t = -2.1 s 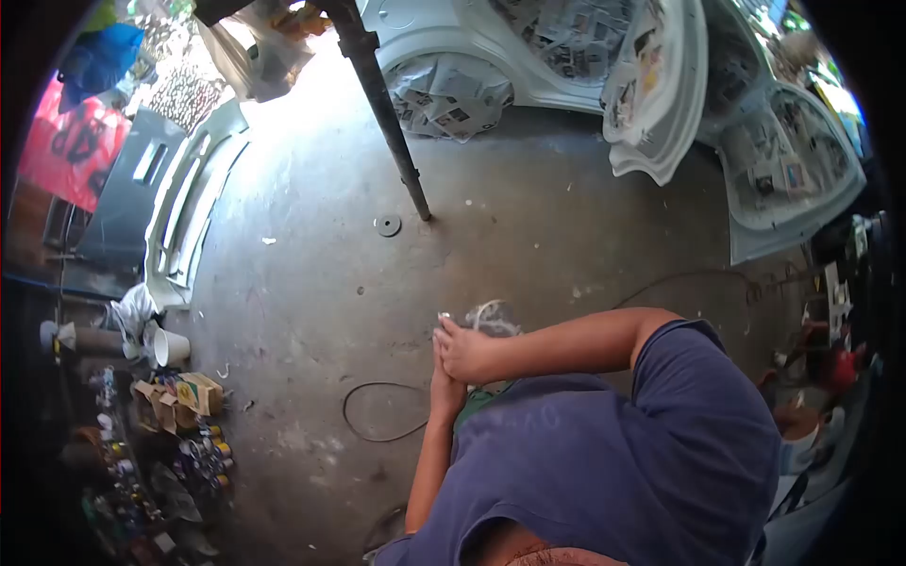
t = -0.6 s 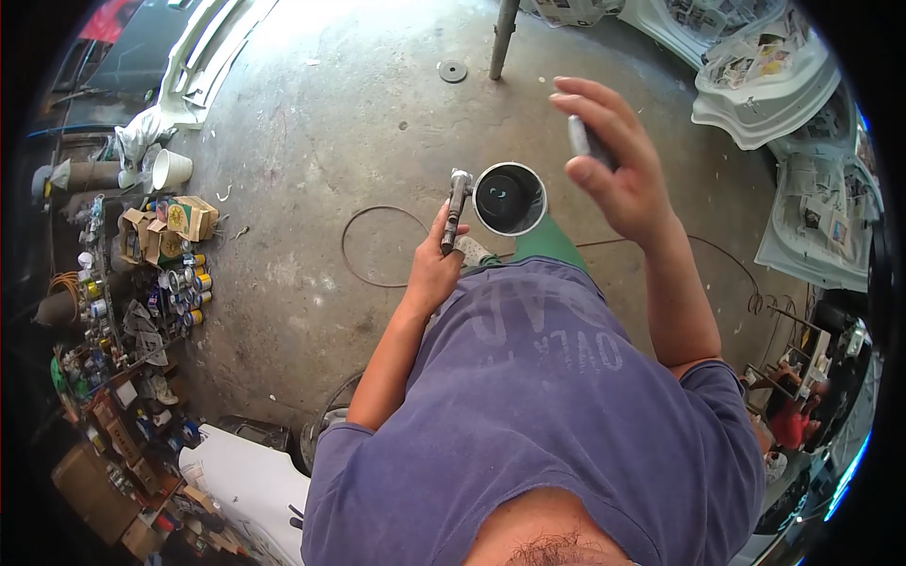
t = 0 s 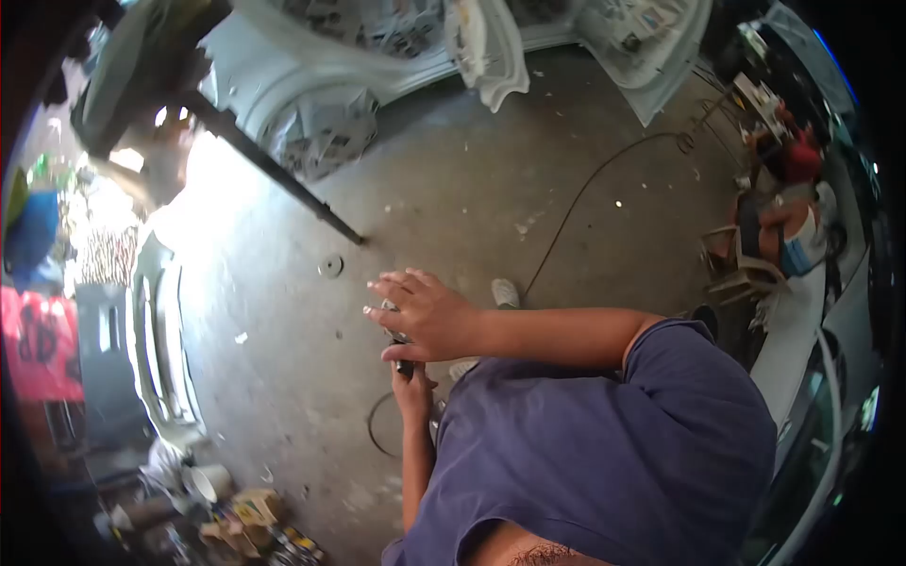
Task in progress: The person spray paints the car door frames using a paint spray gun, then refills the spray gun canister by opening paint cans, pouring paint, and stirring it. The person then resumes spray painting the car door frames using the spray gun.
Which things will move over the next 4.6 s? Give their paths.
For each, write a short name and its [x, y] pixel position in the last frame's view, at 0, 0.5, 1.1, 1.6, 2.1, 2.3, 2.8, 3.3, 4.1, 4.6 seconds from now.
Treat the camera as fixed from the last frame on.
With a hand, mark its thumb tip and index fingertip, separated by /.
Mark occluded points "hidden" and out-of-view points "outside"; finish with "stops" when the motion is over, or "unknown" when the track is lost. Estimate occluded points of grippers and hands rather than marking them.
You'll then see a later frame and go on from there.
metal paint spray gun with canister: [401, 354] [530, 204] [412, 278] [301, 510] [285, 508] [282, 492] [261, 477] [262, 483] [155, 536] [447, 393]
round paint-stained canister lid: [392, 307] [548, 175] [396, 234] [268, 497] [250, 508] [255, 497] [238, 480] [234, 464] [143, 540] [511, 439]
reddish-brown air hose: [371, 417] [544, 287] [536, 280] [374, 471] [287, 451] [262, 431] [252, 414] [263, 452] [171, 548] [345, 450]
left hand: [422, 359]/[405, 346] [541, 210]/[529, 190] [470, 263]/[413, 278] [305, 507]/[295, 507] [292, 519]/[276, 520] [286, 500]/[273, 496] [260, 486]/[253, 481] [269, 496]/[262, 488] [176, 538]/[181, 535] [401, 404]/[411, 404]
right hand: [389, 340]/[373, 311] [530, 238]/[529, 202] [450, 284]/[415, 273] [325, 498]/[301, 496] [308, 498]/[304, 500] [298, 478]/[293, 485] [278, 467]/[275, 472] [278, 499]/[278, 486] [154, 536]/[169, 539] [420, 395]/[417, 382]

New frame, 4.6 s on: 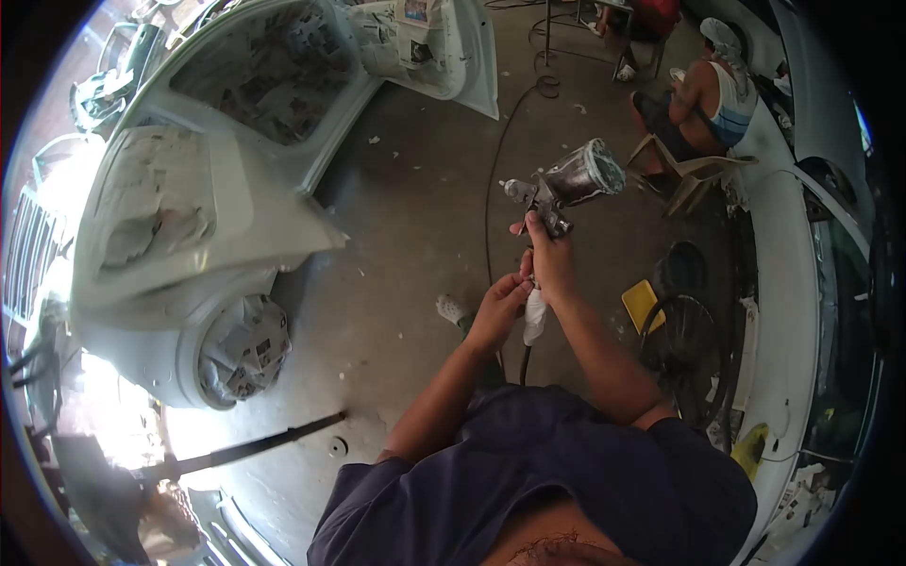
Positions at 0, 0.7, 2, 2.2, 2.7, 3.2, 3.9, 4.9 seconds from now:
metal paint spray gun with canister: [545, 195] [487, 110] [448, 91] [421, 108] [372, 85] [440, 108] [481, 142] [494, 150]
round paint-stained canister lid: [606, 167] [528, 85] [475, 85] [433, 108] [377, 85] [461, 92] [500, 134] [500, 135]
reddish-brown air hose: [525, 365] [460, 160] [432, 142] [433, 144] [389, 109] [416, 139] [466, 179] [516, 178]
left hand: [527, 283]/[534, 279] [390, 65]/[438, 75] [292, 4]/outside [291, 9]/outside [279, 14]/outside [423, 137]/[426, 138] [473, 169]/[478, 169] [488, 152]/[492, 148]
right hand: [532, 216]/[521, 225] [475, 121]/[475, 129] [433, 101]/[441, 91] [426, 120]/[419, 108] [380, 93]/[374, 88] [430, 113]/[429, 122] [472, 147]/[476, 150] [488, 161]/[492, 162]

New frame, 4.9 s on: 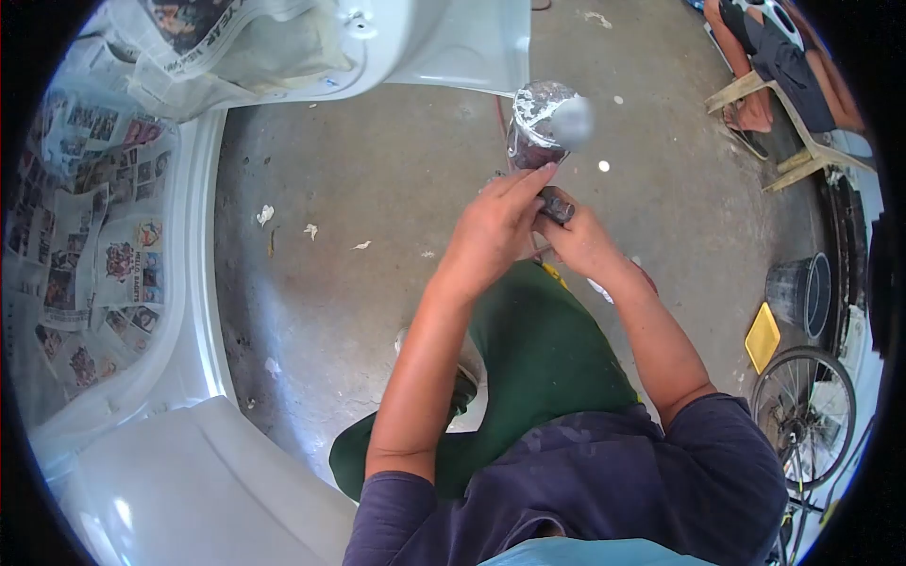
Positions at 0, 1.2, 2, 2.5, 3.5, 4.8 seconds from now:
metal paint spray gun with canister: [542, 177] [544, 124] [568, 121] [457, 132] [485, 74] hidden
round paint-stained canister lid: [548, 113] [579, 57] [565, 71] [443, 125] outside hidden
reddish-brown air hose: [644, 276] [577, 256] [584, 238] [608, 196] [605, 291] hidden
left hand: [536, 204]/[549, 184] [448, 266]/[442, 244] [448, 257]/[441, 232] [447, 285]/[441, 264] [429, 249]/[421, 233] [553, 527]/[500, 523]
right hand: [531, 219]/[532, 205] [541, 154]/[551, 142] [554, 137]/[571, 126] [472, 158]/[468, 137] [508, 138]/[533, 86] unknown

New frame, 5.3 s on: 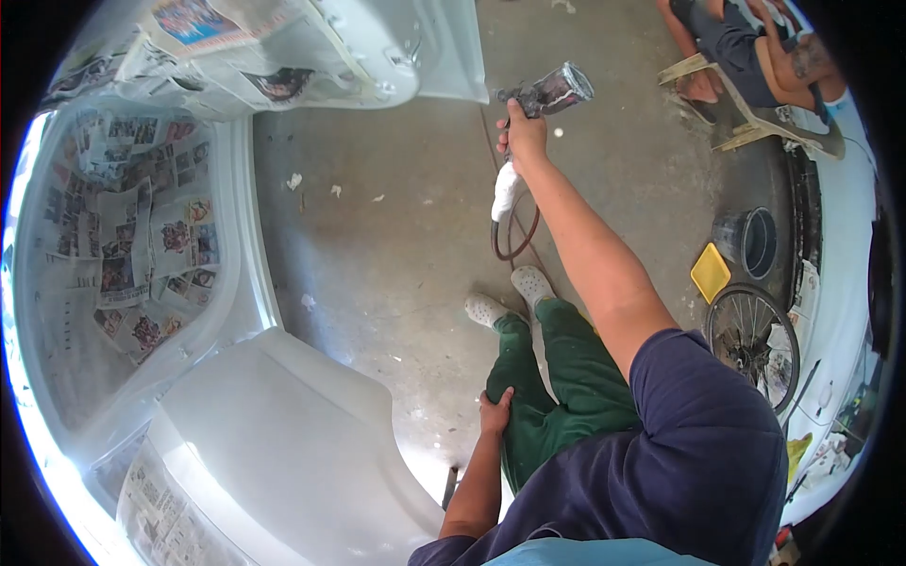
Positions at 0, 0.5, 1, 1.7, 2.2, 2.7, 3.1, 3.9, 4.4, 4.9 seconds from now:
metal paint spray gun with canister: [531, 102] hidden [525, 60] outside [388, 61] hidden hidden hidden hidden hidden
round paint-stained canister lid: [578, 81] hidden [636, 17] hidden [616, 87] hidden hidden hidden hidden hidden
reddish-brown air hose: [503, 255] [539, 442] [479, 348] [513, 517] [251, 272] [140, 382] [96, 419] [131, 378] [66, 379] [27, 328]
left hand: [511, 388]/[485, 390] [493, 381]/[481, 370] [423, 366]/[419, 355] [382, 284]/[405, 260] [262, 266]/[276, 259] [209, 305]/[226, 304] [197, 327]/[219, 325] [170, 298]/[191, 294] [142, 315]/[160, 312] unknown

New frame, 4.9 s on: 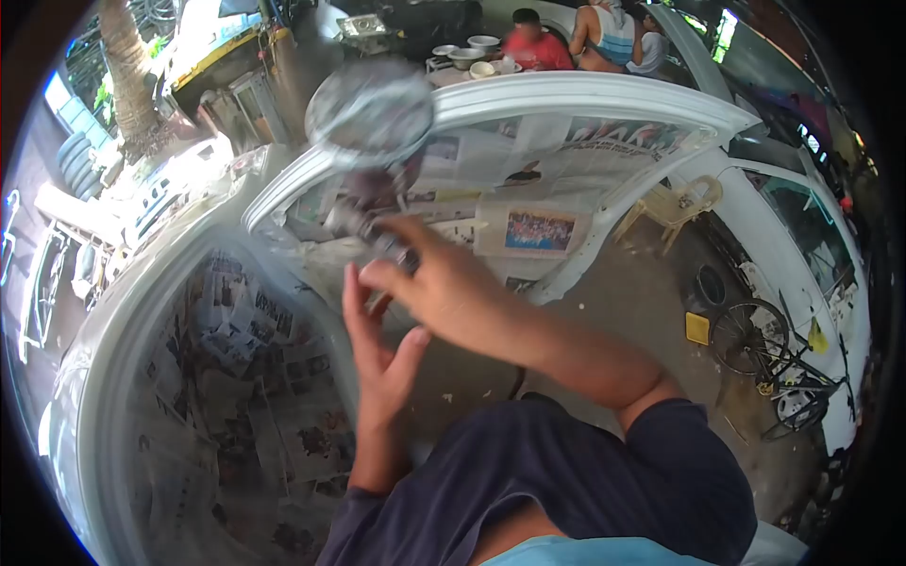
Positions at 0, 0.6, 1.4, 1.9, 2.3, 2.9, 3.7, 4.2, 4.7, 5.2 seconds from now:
metal paint spray gun with canister: [374, 219] [368, 260] [295, 237] [221, 282] [238, 300] [238, 308] [285, 326] [315, 346] [338, 355] [360, 368]
round paint-stained canister lid: [369, 110] [298, 199] [199, 200] [187, 263] [214, 284] [211, 302] [264, 311] [295, 336] [326, 341] [357, 353]
reddish-brown air hose: [518, 382] [530, 386] [464, 364] [347, 364] [344, 371] [365, 370] [381, 387] [399, 394] [410, 397] [423, 394]
left hand: [421, 336]/[345, 268] [395, 281]/[378, 257] [301, 223]/[318, 227] [228, 272]/[235, 276] [242, 297]/[250, 298] [237, 302]/[248, 299] [290, 323]/[297, 323] [320, 344]/[325, 345] [340, 355]/[344, 353] [362, 366]/[364, 364]
right hand: [361, 286]/[374, 237] [487, 313]/[448, 270] [548, 338]/[551, 337] [510, 356]/[515, 351] [385, 407]/[385, 405] [439, 393]/[452, 393] [454, 407]/[466, 404] [461, 405]/[465, 402] [453, 396]/[456, 395] [452, 378]/[452, 377]

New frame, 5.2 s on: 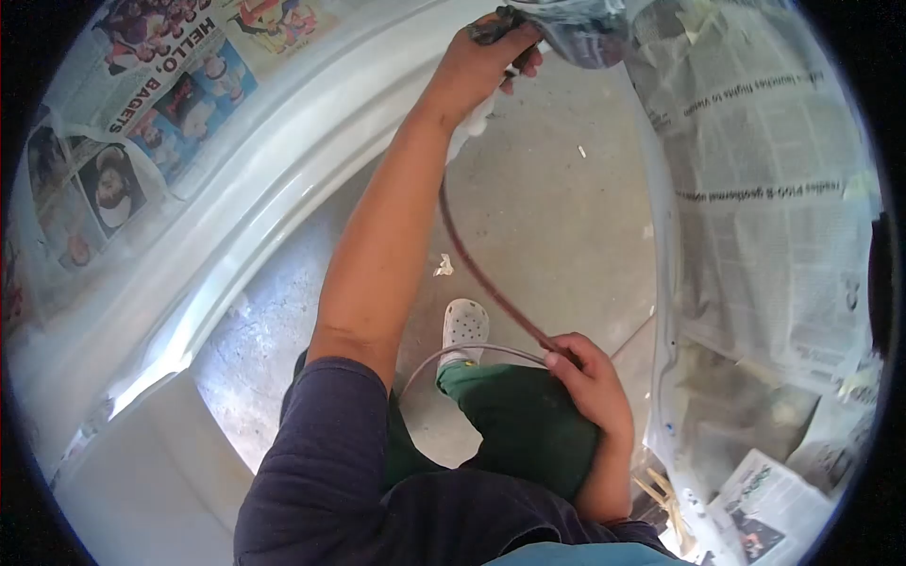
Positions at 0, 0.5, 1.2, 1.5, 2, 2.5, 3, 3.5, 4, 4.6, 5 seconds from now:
metal paint spray gun with canister: [521, 25] [528, 143] [595, 416] [593, 356] [555, 137] [594, 342] [600, 441] [422, 303] [456, 193] [781, 173] hidden
round paint-stained canister lid: [572, 16] [544, 112] [568, 468] [581, 422] [586, 124] [574, 379] [591, 476] [450, 271] [561, 99] hidden hidden
reddish-brown air hose: [481, 280] [497, 307] [493, 344] [500, 373] [526, 300] [516, 363] [528, 366] [469, 375] [496, 398] [523, 358] [578, 511]
left hand: [533, 32]/[536, 41] [542, 149]/[543, 146] [580, 414]/[609, 399] [574, 359]/[599, 344] [566, 147]/[560, 129] [584, 338]/[601, 323] [586, 441]/[608, 432] [441, 320]/[436, 285] [468, 357]/[432, 282] [562, 347]/[564, 333] [431, 389]/[440, 384]
right hand: [548, 357]/[546, 344] [521, 367]/[525, 369] [498, 408]/[500, 406] [494, 394]/[498, 393] [519, 363]/[523, 358] [513, 386]/[514, 383] [521, 410]/[522, 401] [512, 314]/[515, 276] [414, 273]/[434, 206] unknown

